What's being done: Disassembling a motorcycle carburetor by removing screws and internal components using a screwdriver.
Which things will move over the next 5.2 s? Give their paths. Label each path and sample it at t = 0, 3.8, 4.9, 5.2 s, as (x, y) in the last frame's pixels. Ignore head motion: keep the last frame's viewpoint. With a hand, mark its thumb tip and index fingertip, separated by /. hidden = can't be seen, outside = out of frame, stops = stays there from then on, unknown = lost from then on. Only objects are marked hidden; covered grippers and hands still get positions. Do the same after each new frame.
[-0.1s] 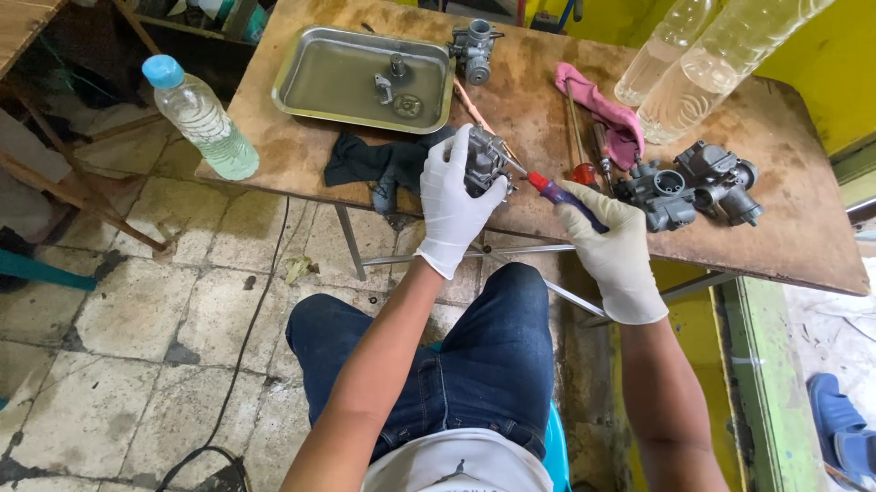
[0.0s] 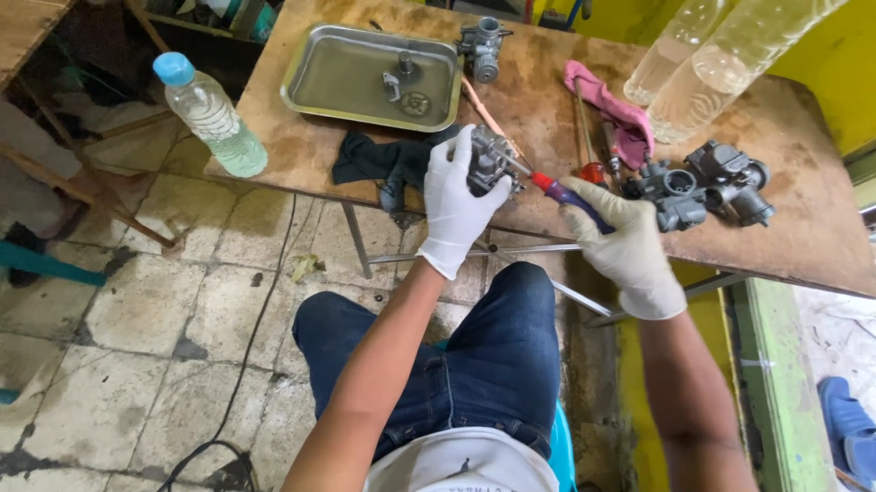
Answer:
purple screwdriver handle: (578, 206) (635, 225) (487, 285) (468, 256)
screwdriver shaft with red collar: (528, 172) (581, 195) hidden hidden
left hand: (510, 179)/(473, 123) (513, 168)/(469, 109) (484, 307)/(488, 288) (448, 278)/(448, 240)
right hand: (556, 207)/(561, 179) (571, 344)/(574, 367) (479, 302)/(472, 264) (459, 275)/(462, 241)

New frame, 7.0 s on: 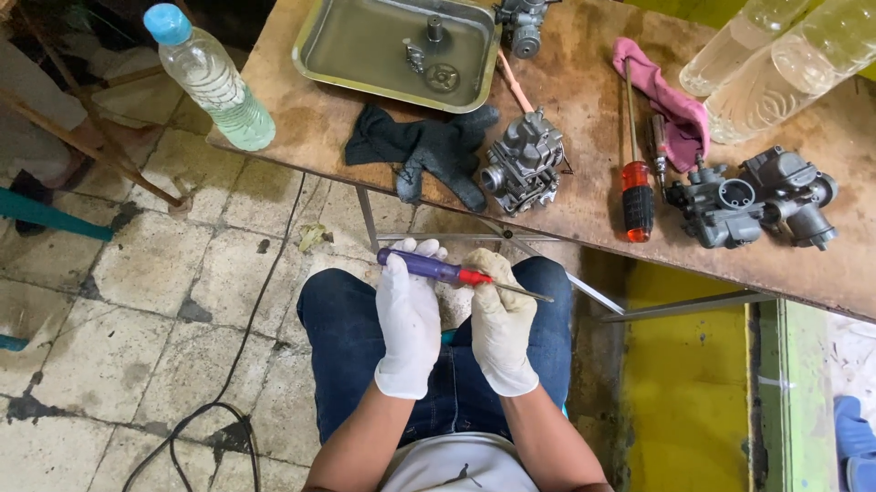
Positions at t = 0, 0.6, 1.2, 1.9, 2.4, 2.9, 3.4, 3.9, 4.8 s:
purple screwdriver handle: (419, 265) (431, 270) (633, 241) (603, 32) (597, 42) (585, 30) (564, 53) (592, 70) (586, 73)
screwdriver shaft with red collar: (493, 283) (478, 279) (584, 282) (547, 120) (544, 121) (535, 124) (531, 127) (541, 132) (545, 134)
left hand: (390, 259)/(410, 243) (433, 270)/(437, 249) (480, 240)/(478, 190) (552, 205)/(490, 135) (545, 206)/(494, 140) stops
right hand: (478, 282)/(472, 262) (469, 332)/(476, 310) (640, 230)/(722, 188) (619, 28)/outside (611, 35)/outside (569, 30)/outside (563, 53)/outside (614, 45)/outside (617, 45)/outside

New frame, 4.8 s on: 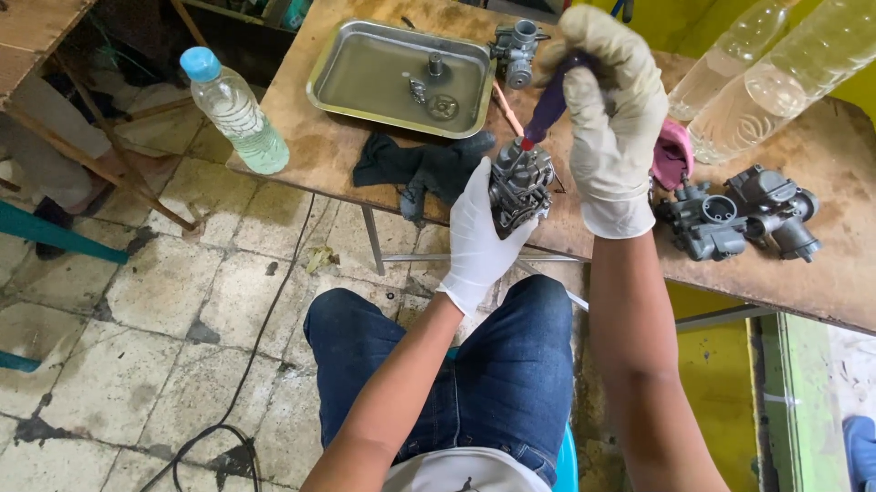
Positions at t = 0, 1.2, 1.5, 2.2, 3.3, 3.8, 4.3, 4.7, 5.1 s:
grey carburetor with pink hose: (520, 184) (521, 185) (520, 184) (518, 186) (521, 185) (521, 184) (521, 185) (513, 195) (510, 200)
purple screwdriver handle: (554, 98) (555, 97) (555, 96) (554, 90) (554, 89) (551, 98) (585, 96) hidden hidden
screwdriver shaft with red collar: (523, 150) (521, 151) (521, 150) (518, 151) (520, 149) (520, 149) (532, 151) (673, 183) (654, 162)
right hand: (577, 75)/(569, 29) (585, 72)/(578, 30) (583, 80)/(566, 33) (528, 96)/(562, 39) (545, 74)/(563, 32) (568, 85)/(565, 32) (619, 74)/(602, 32) (511, 173)/(493, 161) (518, 180)/(528, 172)

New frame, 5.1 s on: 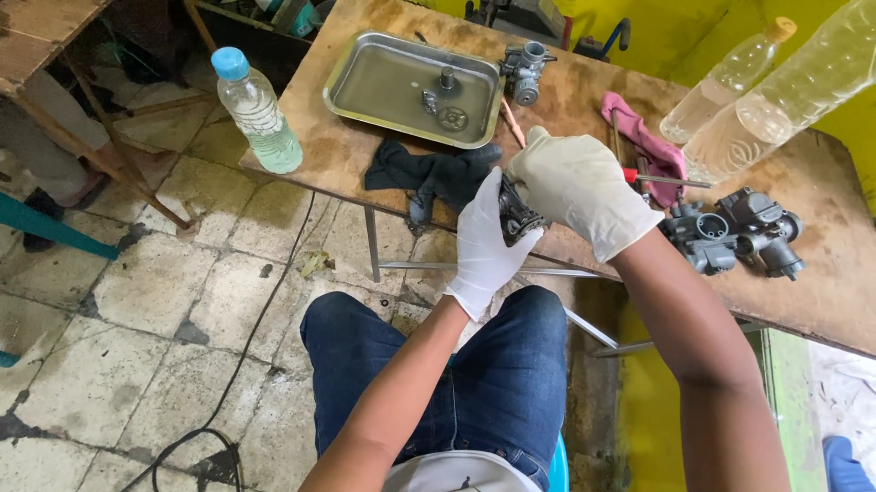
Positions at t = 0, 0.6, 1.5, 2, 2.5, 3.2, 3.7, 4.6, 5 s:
grey carburetor with pink hose: (517, 209) (525, 201) (528, 192) stops
purple screwdriver handle: hidden hidden hidden (657, 125) (634, 119) (632, 125) (623, 108) (621, 119) (630, 117)
screwdriver shaft with red collar: (654, 179) (690, 171) (639, 165) (604, 161) (584, 160) (582, 168) (580, 164) (582, 167) (587, 165)
right hand: (526, 191)/(535, 183) (528, 174)/(545, 165) (649, 126)/(620, 102) (704, 79)/(703, 62) (663, 76)/(660, 60) (693, 65)/(648, 93) (665, 65)/(649, 50) (640, 81)/(655, 54) (671, 83)/(653, 53)

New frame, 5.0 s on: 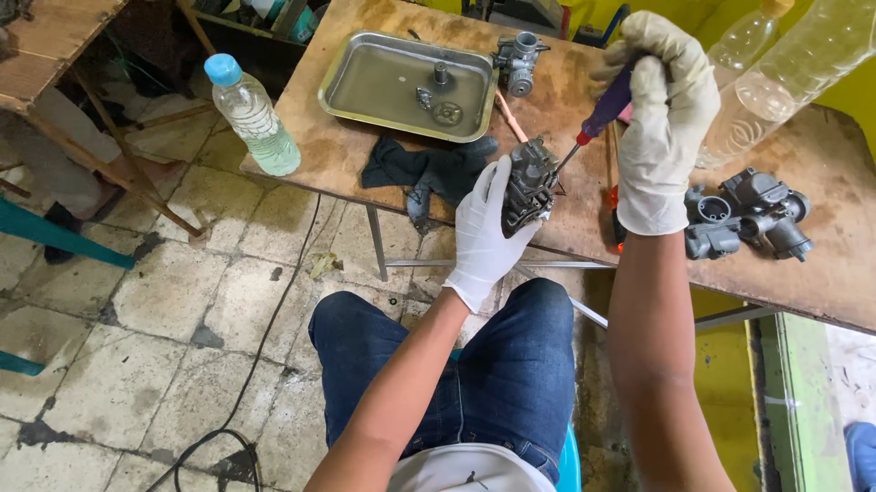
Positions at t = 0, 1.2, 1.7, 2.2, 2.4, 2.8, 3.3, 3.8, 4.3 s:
purple screwdriver handle: (613, 98) (620, 99) (613, 107) (615, 103) (635, 91) (613, 135) (580, 165) stops
left hand: (538, 221)/(504, 159) (539, 225)/(538, 133) stops
right hand: (651, 61)/(634, 33) (637, 70)/(654, 20) (611, 66)/(638, 35) (630, 63)/(647, 31) (674, 54)/(670, 14) (572, 157)/(573, 136) (552, 179)/(555, 163) stops

